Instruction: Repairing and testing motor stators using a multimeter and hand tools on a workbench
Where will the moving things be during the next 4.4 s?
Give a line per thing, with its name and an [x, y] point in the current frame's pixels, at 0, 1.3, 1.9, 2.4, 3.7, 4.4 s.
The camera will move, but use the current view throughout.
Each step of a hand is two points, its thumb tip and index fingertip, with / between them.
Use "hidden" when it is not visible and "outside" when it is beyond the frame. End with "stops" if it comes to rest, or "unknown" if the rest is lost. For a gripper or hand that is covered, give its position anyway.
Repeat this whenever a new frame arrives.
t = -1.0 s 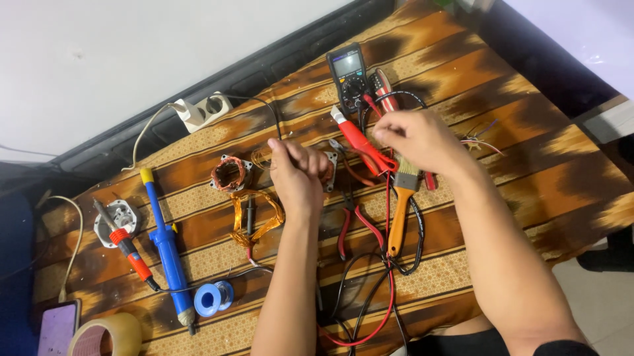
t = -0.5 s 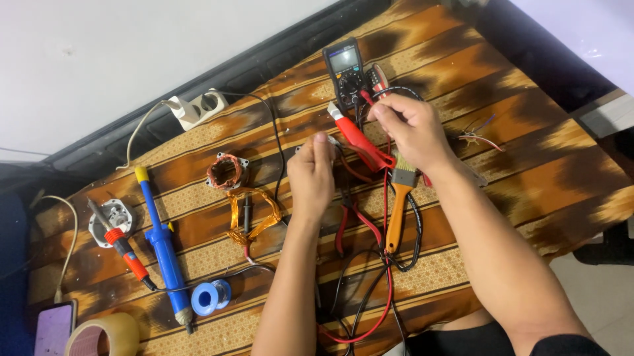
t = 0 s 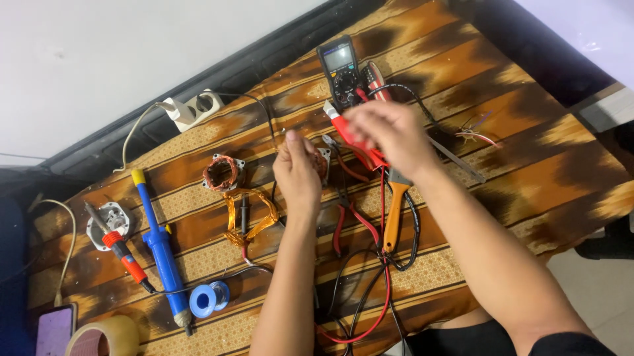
thin loose copper wire: hidden [258, 157] hidden hidden [249, 177] hidden
left hand: [289, 134]/[317, 154] [281, 152]/[289, 160] [228, 143]/[258, 147] [300, 161]/[294, 156] [312, 163]/[311, 158] [320, 164]/[318, 164]
right hand: [359, 115]/[351, 115] [343, 136]/[340, 134] [332, 142]/[331, 140] [329, 141]/[325, 140] [331, 147]/[329, 150] [330, 150]/[328, 155]

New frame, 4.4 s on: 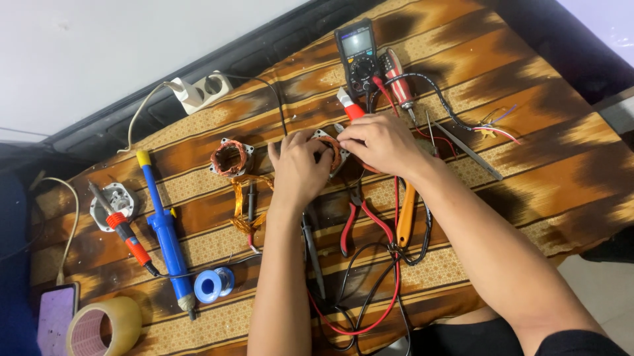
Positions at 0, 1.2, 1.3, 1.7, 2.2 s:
left hand: [331, 154]/[328, 154] [281, 143]/[283, 141] [265, 137]/[266, 141] [271, 142]/[265, 114] [303, 148]/[298, 116]
right hand: [342, 140]/[340, 144] [383, 110]/[377, 91] [419, 92]/[421, 77] [484, 59]/[484, 52] [336, 150]/[335, 138]

